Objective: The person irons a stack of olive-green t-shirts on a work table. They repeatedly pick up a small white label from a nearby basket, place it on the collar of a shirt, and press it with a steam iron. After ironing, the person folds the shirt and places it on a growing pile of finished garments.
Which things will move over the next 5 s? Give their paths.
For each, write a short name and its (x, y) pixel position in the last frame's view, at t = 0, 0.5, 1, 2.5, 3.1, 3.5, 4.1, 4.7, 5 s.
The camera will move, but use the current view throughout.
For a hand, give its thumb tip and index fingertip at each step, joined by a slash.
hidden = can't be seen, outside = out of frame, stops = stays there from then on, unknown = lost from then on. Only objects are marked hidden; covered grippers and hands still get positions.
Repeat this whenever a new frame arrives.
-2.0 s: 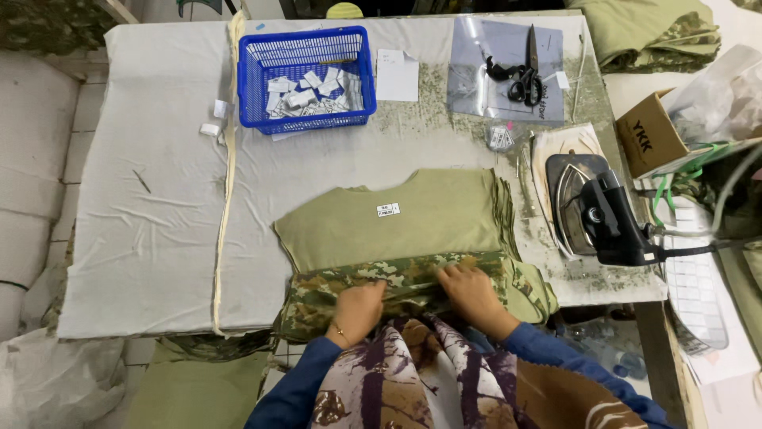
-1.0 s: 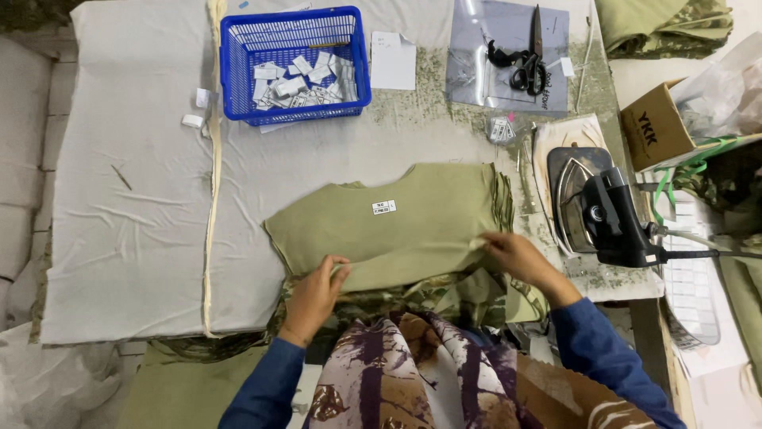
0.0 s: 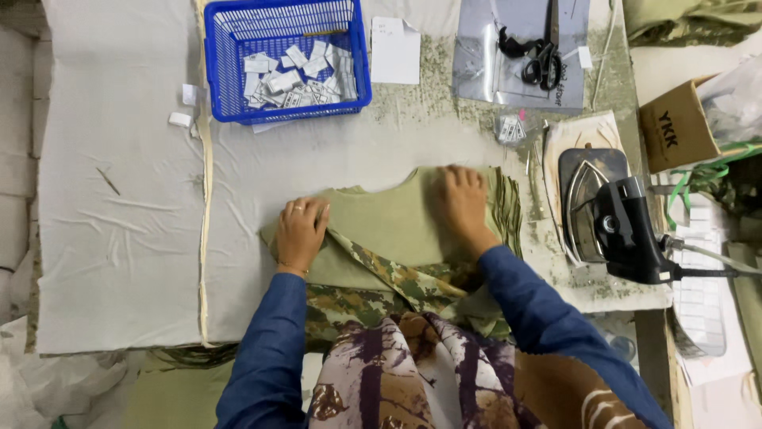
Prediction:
black steam iron: (620, 225) (620, 225) (620, 225) (620, 225) (620, 225) (522, 215) (509, 206) (623, 232) (623, 232)
small white label: hidden hidden (508, 132) (384, 219) stops
left hand: (329, 208)/(322, 207) (313, 215)/(302, 192) (357, 243)/(345, 216) (373, 228)/(326, 202) (328, 221)/(297, 204) (305, 226)/(278, 212) (330, 242)/(308, 219) (380, 272)/(373, 253) (408, 305)/(399, 290)
right hand: (438, 189)/(442, 171) (381, 265)/(380, 235) (511, 137)/(511, 129) (395, 219)/(414, 211) (599, 170)/(634, 166) (493, 197)/(505, 179) (475, 183)/(490, 171) (441, 270)/(450, 239) (408, 291)/(413, 288)

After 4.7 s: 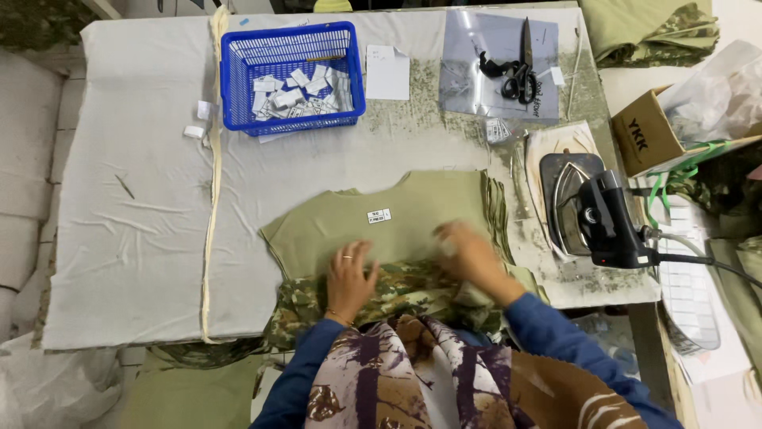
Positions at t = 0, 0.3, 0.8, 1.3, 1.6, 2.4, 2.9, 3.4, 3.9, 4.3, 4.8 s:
olive and camouflage shirt: hidden (399, 288) (408, 300) (409, 302) (406, 301) (388, 286) (391, 255) (384, 235) (376, 231) (382, 235) (382, 235)
left hand: (378, 263)/(371, 246) (404, 295)/(396, 282) (407, 326)/(402, 300) (401, 315)/(397, 306) (397, 314)/(390, 309) (373, 287)/(378, 276) (316, 262)/(306, 255) (307, 202)/(309, 206) (306, 199)/(302, 192) (352, 228)/(344, 209) (353, 221)/(340, 198)
right hand: (435, 260)/(442, 230) (404, 278)/(409, 278) (427, 305)/(423, 292) (431, 310)/(430, 306) (425, 317)/(422, 307) (396, 307)/(397, 291) (474, 233)/(471, 225) (456, 178)/(458, 176) (427, 185)/(428, 178) (362, 276)/(358, 254) (410, 221)/(412, 189)

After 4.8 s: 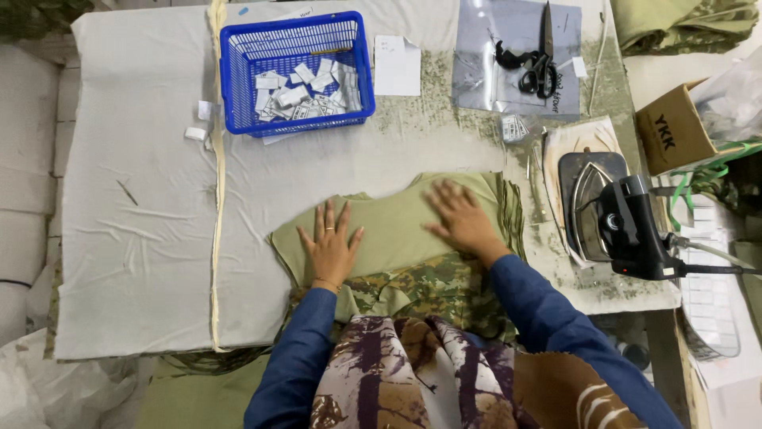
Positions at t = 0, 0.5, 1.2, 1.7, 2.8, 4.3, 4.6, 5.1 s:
olive and camouflage shirt: hidden hidden hidden hidden hidden (417, 282) (403, 267) (405, 240)
small white label: hidden hidden (514, 126) (397, 219) (390, 218) (390, 218) (390, 218) hidden
left hand: (362, 229)/(348, 204) (351, 225)/(335, 201) (350, 223)/(332, 200) (363, 228)/(334, 208) (364, 223)/(333, 202) (380, 276)/(376, 272) (406, 279)/(390, 247) (321, 210)/(322, 215)
right hand: (422, 227)/(423, 194) (441, 185)/(443, 185) (514, 128)/(517, 122) (398, 217)/(416, 209) (460, 196)/(477, 182) (583, 190)/(639, 161) (428, 269)/(425, 256) (484, 186)/(479, 182)

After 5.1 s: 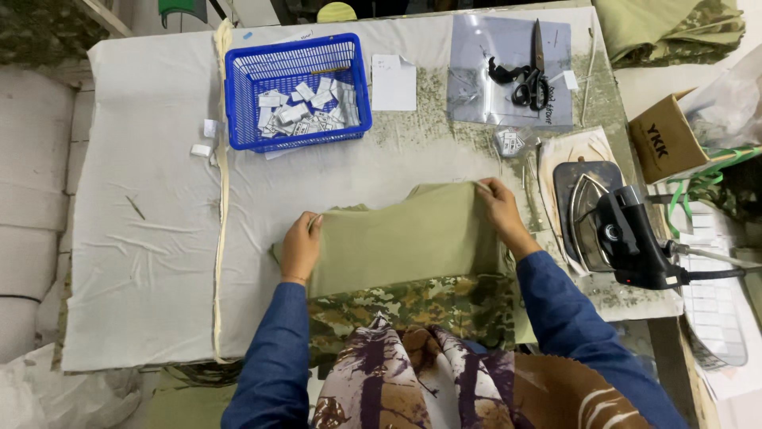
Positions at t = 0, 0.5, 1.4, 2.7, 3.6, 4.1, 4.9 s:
black steam iron: (620, 234) (620, 234) (620, 234) (620, 234) (400, 226) (627, 221) (625, 216)
small white label: hidden hidden (513, 129) (387, 228) stops
blue plastic basket of labels: (298, 92) (298, 92) (298, 92) (298, 92) (298, 92) (298, 92) (344, 57)
large white sheet with handwriting: (280, 154) (280, 154) (280, 154) (280, 154) (280, 154) (280, 154) (274, 105)
left hand: (319, 219)/(320, 224) (350, 223)/(346, 199) (443, 266)/(451, 241) (372, 234)/(344, 209) (300, 235)/(288, 221) (305, 197)/(273, 176) (393, 146)/(390, 110)
right hand: (478, 193)/(473, 189) (454, 200)/(462, 174) (516, 133)/(522, 126) (416, 221)/(431, 200) (361, 239)/(364, 212) (622, 175)/(645, 189) (615, 179)/(667, 165)

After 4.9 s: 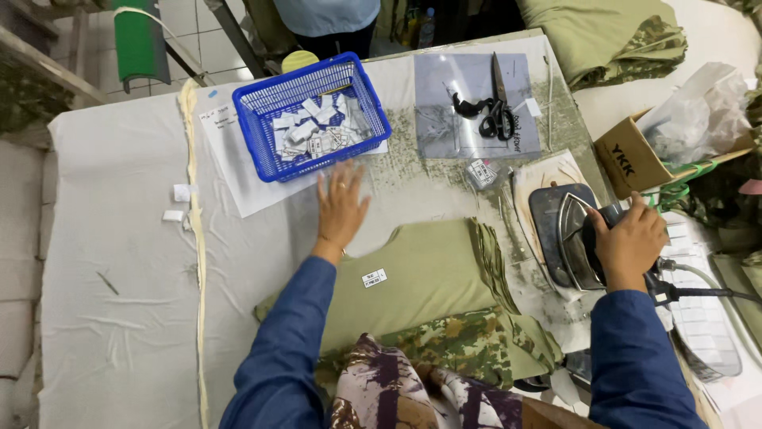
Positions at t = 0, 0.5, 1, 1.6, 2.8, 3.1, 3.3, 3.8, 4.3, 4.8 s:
olive and camouflage shirt: hidden (402, 365) (401, 370) (405, 363) (390, 293) (382, 297) stops
left hand: (370, 197)/(363, 164) (408, 380)/(395, 367) (396, 373)/(391, 373) (375, 381)/(379, 372) (303, 268)/(300, 271) (383, 307)/(384, 284) (338, 285)/(308, 268) (363, 289)/(345, 264) (340, 291)/(317, 271) (329, 289)/(302, 275)
right hand: (589, 211)/(637, 195) (416, 365)/(415, 361) (417, 383)/(415, 371) (434, 369)/(430, 366) (461, 239)/(466, 228) (417, 258)/(426, 226) (409, 249)/(415, 214) (481, 171)/(484, 167) (484, 168)/(485, 155) (485, 165)/(481, 153)

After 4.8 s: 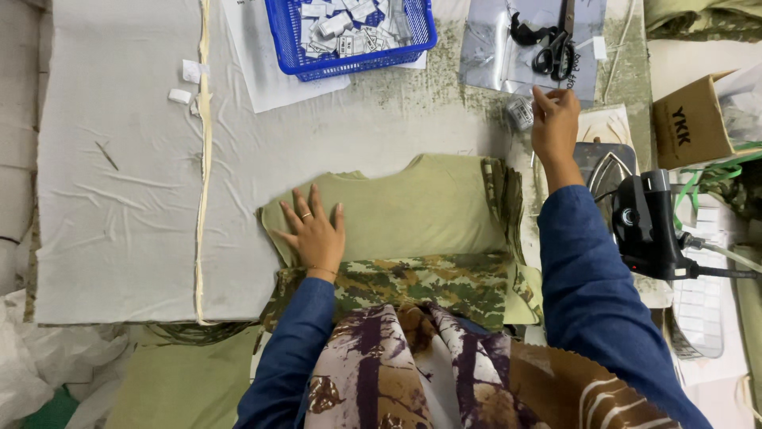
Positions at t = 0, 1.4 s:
small white label: (536, 102) (384, 205)
left hand: (340, 208)/(314, 188) (370, 211)/(331, 185)
right hand: (535, 104)/(535, 89) (396, 205)/(417, 195)

